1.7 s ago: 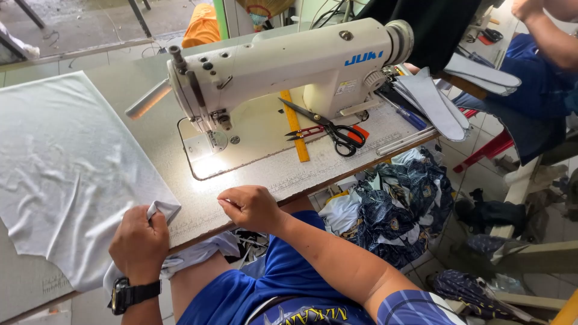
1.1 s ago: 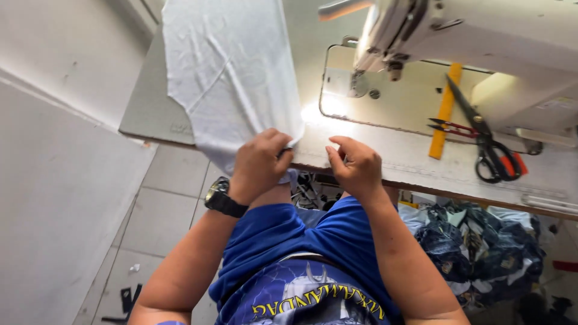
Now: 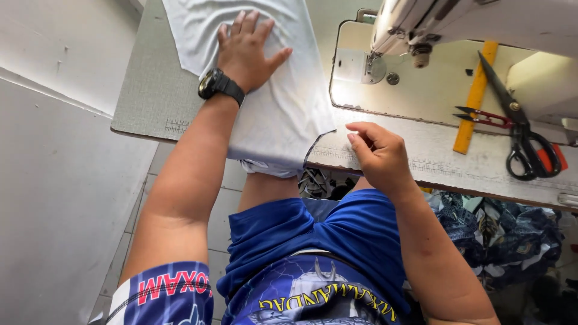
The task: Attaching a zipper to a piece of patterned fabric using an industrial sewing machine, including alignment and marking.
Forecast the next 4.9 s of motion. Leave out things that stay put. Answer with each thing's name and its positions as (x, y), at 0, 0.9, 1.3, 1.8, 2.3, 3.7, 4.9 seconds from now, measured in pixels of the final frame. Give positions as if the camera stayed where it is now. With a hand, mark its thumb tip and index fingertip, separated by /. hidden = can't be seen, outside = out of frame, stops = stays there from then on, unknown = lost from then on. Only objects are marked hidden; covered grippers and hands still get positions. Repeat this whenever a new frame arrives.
patterned fabric panel with white reverse: (253, 59) (258, 66) (262, 69) (261, 74) (261, 69) (253, 46) outside
left hand: (289, 49)/(273, 21) (221, 147)/(231, 153) (249, 164)/(254, 161) (254, 164)/(254, 161) (253, 168)/(256, 173) (300, 59)/(305, 51) (321, 114)/(305, 63)
right hand: (352, 137)/(346, 129) (340, 114)/(344, 122) (343, 113)/(347, 122) (345, 111)/(347, 121) (342, 111)/(348, 117) (343, 112)/(341, 104) (315, 157)/(330, 133)

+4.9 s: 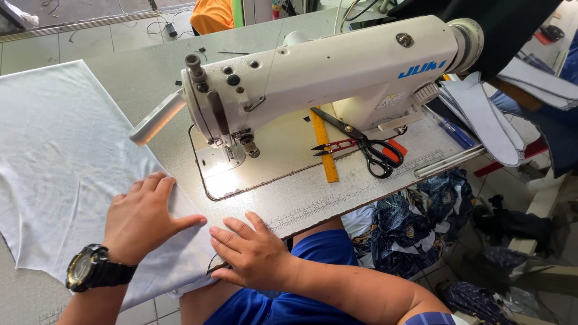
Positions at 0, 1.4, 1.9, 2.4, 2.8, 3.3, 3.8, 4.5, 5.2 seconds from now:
patterned fabric panel with white reverse: (77, 172) (99, 166) (96, 166) (95, 168) (95, 169) (92, 169) (94, 168) (98, 167) (67, 184)
left hand: (205, 222)/(169, 185) (213, 230)/(189, 188) (189, 187)/(151, 154) (199, 215)/(163, 173) (186, 197)/(160, 165) (201, 214)/(166, 168) (187, 191)/(148, 148) (193, 203)/(160, 157) (172, 180)/(142, 135)

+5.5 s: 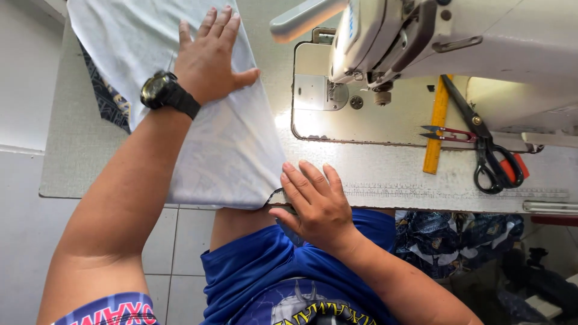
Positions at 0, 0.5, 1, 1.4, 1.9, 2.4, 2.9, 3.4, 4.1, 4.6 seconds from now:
patterned fabric panel with white reverse: (181, 72) (180, 80) (184, 76) (175, 78) (175, 78) (175, 78) (158, 107) (153, 100) (159, 107) (157, 110)
yellow ruler: (439, 117) (439, 117) (439, 117) (405, 105) (377, 170) (431, 238) (392, 244) (325, 235) (402, 225) (341, 253)
left hand: (258, 72)/(235, 15) (272, 124)/(265, 89) (273, 133)/(265, 93) (274, 138)/(263, 94) (272, 154)/(265, 109) (274, 156)/(262, 119) (282, 159)/(263, 115) (277, 163)/(259, 115) (279, 145)/(254, 93) (283, 175)/(265, 126)
right hand: (268, 210)/(282, 178) (273, 215)/(283, 180) (422, 116)/(439, 112) (399, 105)/(402, 108) (382, 163)/(361, 150) (361, 230)/(358, 225) (309, 196)/(313, 196) (274, 173)/(280, 174) (335, 153)/(332, 155) (282, 186)/(287, 189)

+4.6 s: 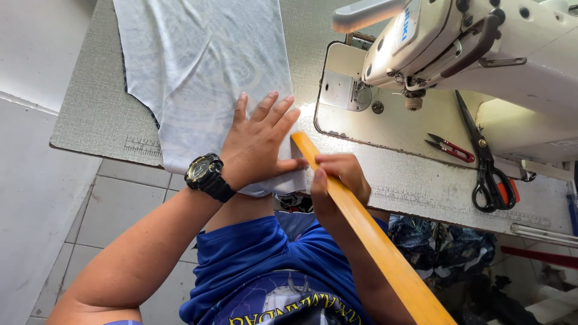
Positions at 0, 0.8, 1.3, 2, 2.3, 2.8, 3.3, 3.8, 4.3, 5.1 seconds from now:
patterned fabric panel with white reverse: (208, 77) (213, 80) (211, 85) (208, 33) (210, 34) (210, 32) (210, 33) (203, 35) stops
yellow ruler: (375, 237) (403, 228) (372, 250) (356, 236) (359, 252) (350, 241) (413, 267) (422, 171) (437, 149) (437, 149)
left hand: (305, 165)/(296, 114) (309, 160)/(299, 112) (309, 178)/(300, 132) (302, 176)/(302, 129) (299, 179)/(303, 130) (290, 181)/(302, 129) (312, 187)/(308, 129) (312, 179)/(305, 130) (311, 178)/(304, 131) (316, 174)/(304, 133)
right hand: (319, 169)/(322, 173) (354, 166)/(353, 167) (322, 184)/(324, 190) (338, 186)/(344, 191) (341, 206)/(350, 212) (340, 201)/(349, 206) (409, 230)/(408, 225) (426, 203)/(440, 191) outside (501, 308)/(460, 290)

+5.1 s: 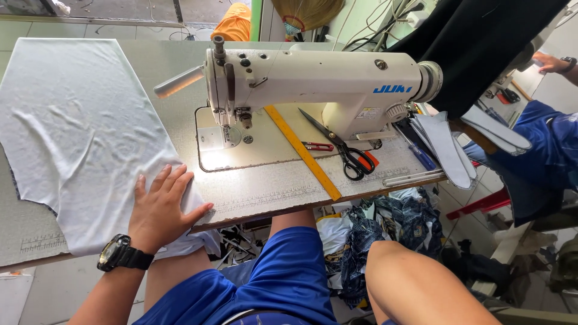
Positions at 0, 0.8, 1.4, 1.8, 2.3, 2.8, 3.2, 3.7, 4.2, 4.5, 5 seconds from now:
patterned fabric panel with white reverse: (90, 140) (90, 140) (101, 141) (100, 147) (96, 151) (91, 145) (93, 142) (93, 145) (97, 159) (134, 169) (129, 168)
left hand: (210, 203)/(191, 176) (208, 204)/(189, 176) (76, 272)/(64, 272) (105, 259)/(110, 254) (101, 257)/(103, 261) (104, 244)/(108, 237) (112, 234)/(121, 248) (113, 234)/(123, 237) (73, 251)/(89, 267) (5, 270)/outside (100, 183)/(68, 165)
right hand: (357, 231)/(330, 234) (354, 305)/(333, 314) (136, 241)/(144, 241) (124, 241)/(136, 232) (121, 249)/(133, 232) (123, 272)/(132, 245) (129, 262)/(134, 249) (132, 253)/(136, 251) (179, 192)/(183, 192) (254, 176)/(256, 169) (206, 189)/(205, 168)

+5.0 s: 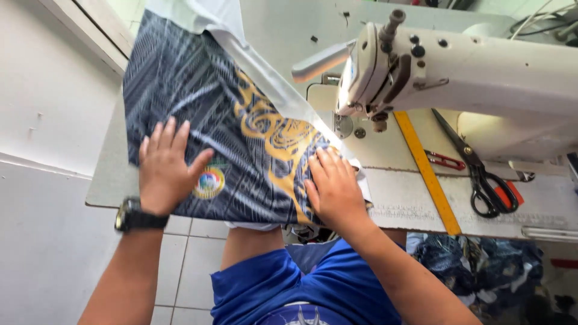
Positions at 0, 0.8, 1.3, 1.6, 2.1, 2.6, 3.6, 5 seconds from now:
patterned fabric panel with white reverse: (226, 126) (198, 108) (265, 157) (280, 162) (291, 184) (287, 184) (320, 174) (318, 178)
left hand: (211, 151)/(185, 125) (223, 74)/(185, 62) (269, 162)/(257, 121) (279, 185)/(259, 137) (262, 184)/(242, 143) (250, 200)/(234, 153) (309, 188)/(302, 140) (169, 239)/(179, 245)
right hand: (306, 180)/(309, 157) (202, 240)/(194, 191) (374, 236)/(369, 245) (330, 235)/(326, 233) (412, 263)/(405, 251) (389, 274)/(404, 280) (373, 176)/(391, 146) (381, 289)/(384, 295)

